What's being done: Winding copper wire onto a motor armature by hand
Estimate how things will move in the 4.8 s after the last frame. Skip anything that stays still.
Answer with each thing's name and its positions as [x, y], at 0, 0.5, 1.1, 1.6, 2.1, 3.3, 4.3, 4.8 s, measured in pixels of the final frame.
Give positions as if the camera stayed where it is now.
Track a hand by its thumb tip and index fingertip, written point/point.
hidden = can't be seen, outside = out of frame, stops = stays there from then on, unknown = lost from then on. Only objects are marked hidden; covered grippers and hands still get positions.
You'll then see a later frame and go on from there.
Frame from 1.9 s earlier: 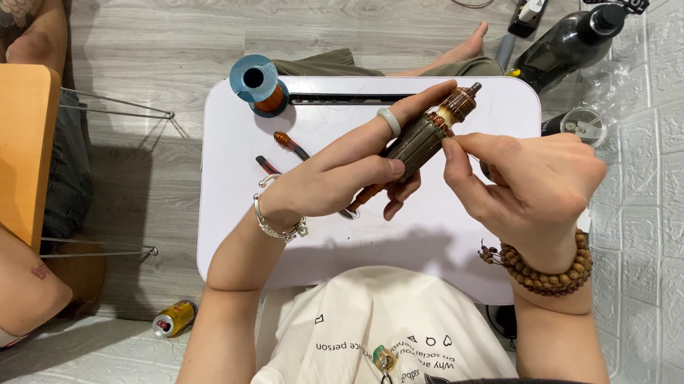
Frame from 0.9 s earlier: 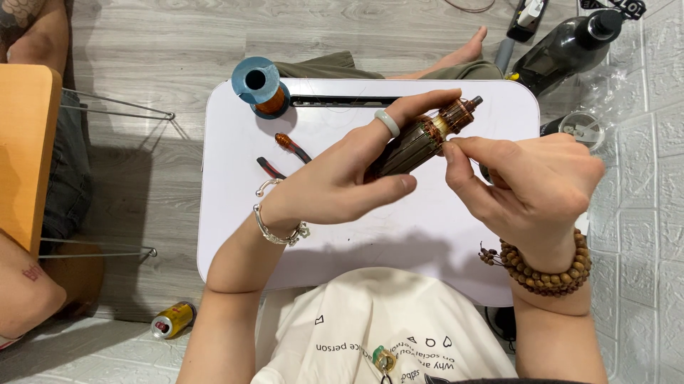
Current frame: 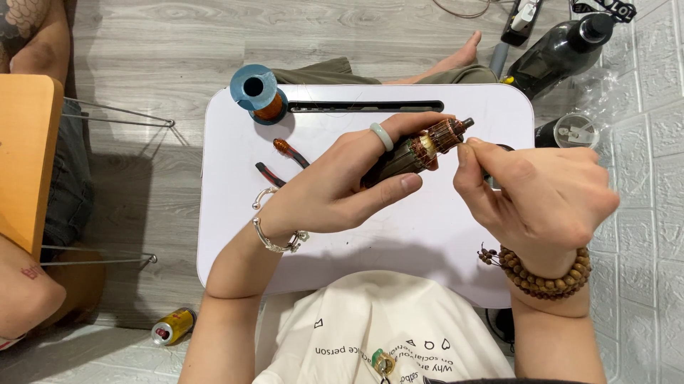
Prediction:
motor armature: [402, 162] [400, 162] [397, 168] [384, 175] [387, 183] [386, 148] [390, 169] [384, 160]
thin copper wire strand: [451, 148] [473, 135] [475, 132] hidden hidden [445, 144] [460, 162] [448, 158]
left hand: [410, 183]/[442, 118] [411, 182]/[441, 116] [405, 190]/[442, 126] [426, 180]/[432, 160] [426, 197]/[430, 168] [403, 157]/[437, 116] [417, 176]/[438, 159] [408, 170]/[422, 142]
right hand: [472, 137]/[471, 151] [495, 124]/[491, 142] [490, 123]/[489, 140] [459, 147]/[463, 155] [451, 167]/[463, 158] [465, 158]/[464, 157] [550, 130]/[532, 161] [435, 166]/[474, 163]

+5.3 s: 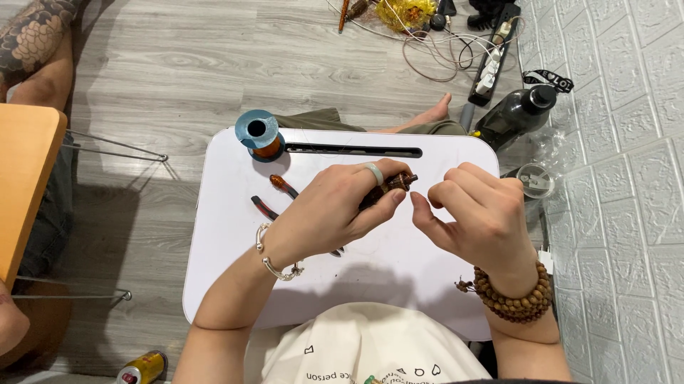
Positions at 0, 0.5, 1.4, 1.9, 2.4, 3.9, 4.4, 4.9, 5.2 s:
motor armature: [377, 193] [377, 202] [377, 203] [373, 212] [375, 220] [361, 166] [363, 167] [366, 176] [365, 178]
thin copper wire strand: [421, 193] [418, 196] [412, 200] [419, 201] hidden [411, 171] [400, 174] [390, 189] [388, 194]
left hand: [397, 191]/[405, 177] [395, 208]/[412, 184] [392, 210]/[398, 193] [392, 219]/[380, 211] [394, 229]/[400, 214] [381, 174]/[395, 139] [382, 173]/[397, 140] [385, 184]/[408, 150] [384, 186]/[408, 152]
right hand: [416, 185]/[437, 206] [418, 189]/[442, 222] [419, 191]/[445, 226] [427, 191]/[443, 213] [417, 210]/[427, 229] [434, 196]/[434, 180] [432, 199]/[411, 188] [407, 216]/[398, 203] [402, 218]/[397, 205]

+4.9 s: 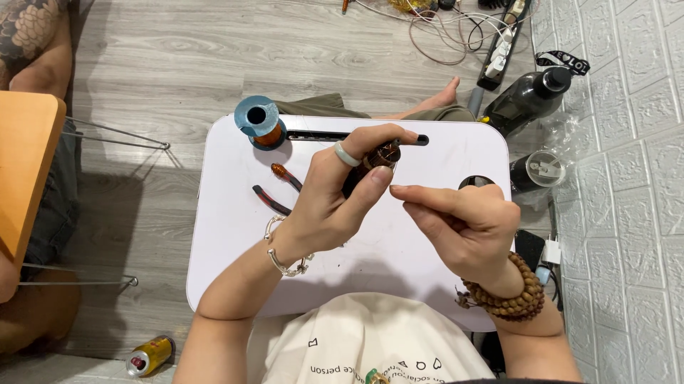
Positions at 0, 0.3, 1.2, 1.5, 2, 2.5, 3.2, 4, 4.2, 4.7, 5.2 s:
motor armature: [367, 166] [365, 169] [367, 172] [368, 171] [368, 165] [369, 155] [358, 162] [343, 164] [344, 166] [340, 155] [313, 140]
thin copper wire strand: [392, 179] [390, 185] [389, 185] hidden hidden hidden hidden [366, 204] [365, 206] [369, 192] [372, 178]
left hand: [387, 175]/[412, 138] [386, 177]/[412, 141] [385, 182]/[414, 151] [383, 183]/[414, 152] [384, 174]/[405, 153] [374, 161]/[398, 144] [356, 147]/[379, 125] [338, 142]/[349, 111] [335, 145]/[352, 114] [370, 163]/[353, 116] [338, 131]/[314, 98]
right hand: [410, 207]/[400, 194] [404, 210]/[399, 196] [402, 209]/[395, 195] [399, 205]/[393, 193] [397, 211]/[388, 197] [390, 214]/[380, 201] [384, 214]/[370, 200] [389, 210]/[375, 200] [391, 209]/[374, 201] [389, 213]/[376, 203] [395, 201]/[392, 189]

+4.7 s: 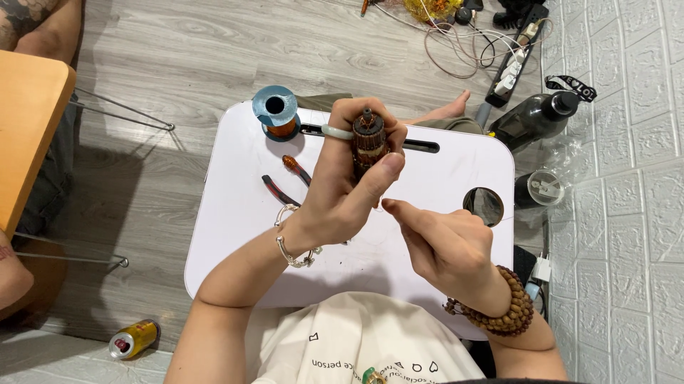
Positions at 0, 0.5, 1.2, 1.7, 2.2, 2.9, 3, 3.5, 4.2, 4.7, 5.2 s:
motor armature: [370, 153] [345, 135] [361, 145] [373, 165] [377, 165] [377, 171] [373, 170] [366, 151] [365, 164] [379, 140] [376, 142]
thin copper wire strand: [386, 193] [391, 179] [399, 182] [399, 200] [388, 205] hidden hidden hidden hidden hidden hidden
left hand: [397, 164]/[388, 116] [370, 129]/[353, 94] [391, 143]/[371, 106] [400, 172]/[390, 131] [389, 181]/[392, 127] [395, 187]/[388, 126] [394, 182]/[379, 130] [391, 162]/[365, 114] [394, 181]/[362, 118] [402, 164]/[360, 77] [391, 162]/[380, 121]
right hand: [403, 216]/[393, 204] [411, 204]/[410, 192] [405, 196]/[407, 205] [402, 206]/[428, 234] [395, 208]/[414, 236] [400, 206]/[417, 234] [400, 204]/[410, 236] [399, 211]/[387, 226] [396, 196]/[400, 210] [416, 180]/[438, 199] [408, 177]/[436, 199]

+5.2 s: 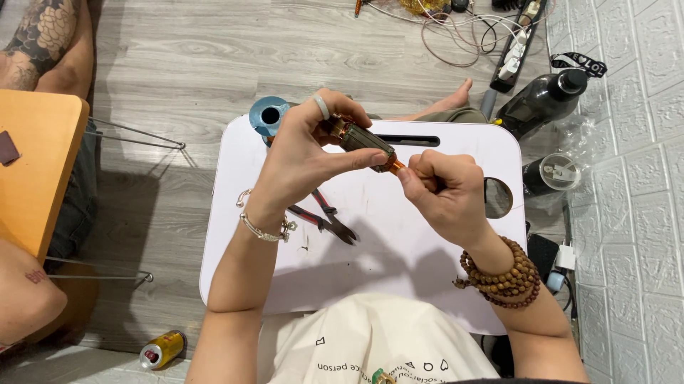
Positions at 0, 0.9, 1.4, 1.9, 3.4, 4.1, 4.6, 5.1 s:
motor armature: [363, 144] [379, 191] [362, 153] [352, 157] [372, 208] [376, 217] [371, 202] [377, 169]
left hand: [380, 163]/[364, 123] [392, 195]/[408, 196] [378, 155]/[385, 140] [370, 162]/[381, 139] [389, 221]/[394, 204] [388, 227]/[386, 215] [386, 217]/[381, 195] [395, 177]/[395, 158]
right hand: [400, 176]/[430, 196] [427, 181]/[452, 201] [494, 195]/[487, 203] [422, 186]/[414, 126] [413, 200]/[419, 200] [411, 209]/[418, 212] [405, 211]/[409, 212] [407, 174]/[410, 177]

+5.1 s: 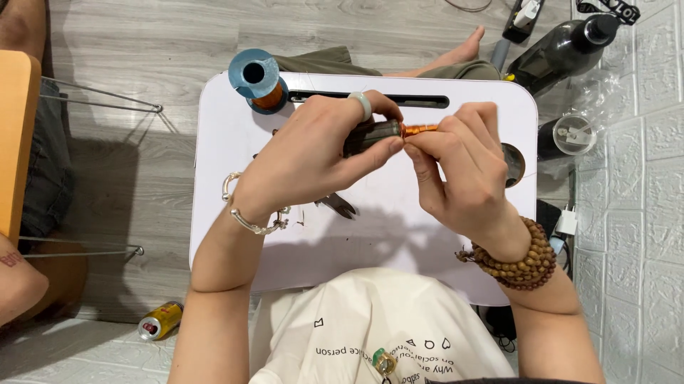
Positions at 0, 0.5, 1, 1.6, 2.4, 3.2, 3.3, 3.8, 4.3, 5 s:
motor armature: [372, 135] [376, 120] [383, 131] [383, 150] [367, 161] [367, 152] [365, 151] [374, 173] [374, 168] [370, 160]
left hand: [393, 145]/[392, 122] [395, 124]/[401, 89] [386, 148]/[388, 104] [396, 165]/[388, 135] [380, 184]/[380, 147] [364, 161]/[389, 136] [365, 161]/[388, 136] [376, 191]/[395, 155] [377, 191]/[381, 152] [372, 181]/[376, 151]
right hand: [406, 139]/[410, 144] [410, 137]/[410, 136] [403, 151]/[403, 153] [414, 167]/[416, 168] [392, 147]/[402, 131] [405, 133]/[431, 155] [402, 136]/[421, 156] [404, 141]/[422, 153] [393, 143]/[421, 143] [406, 124]/[408, 134]

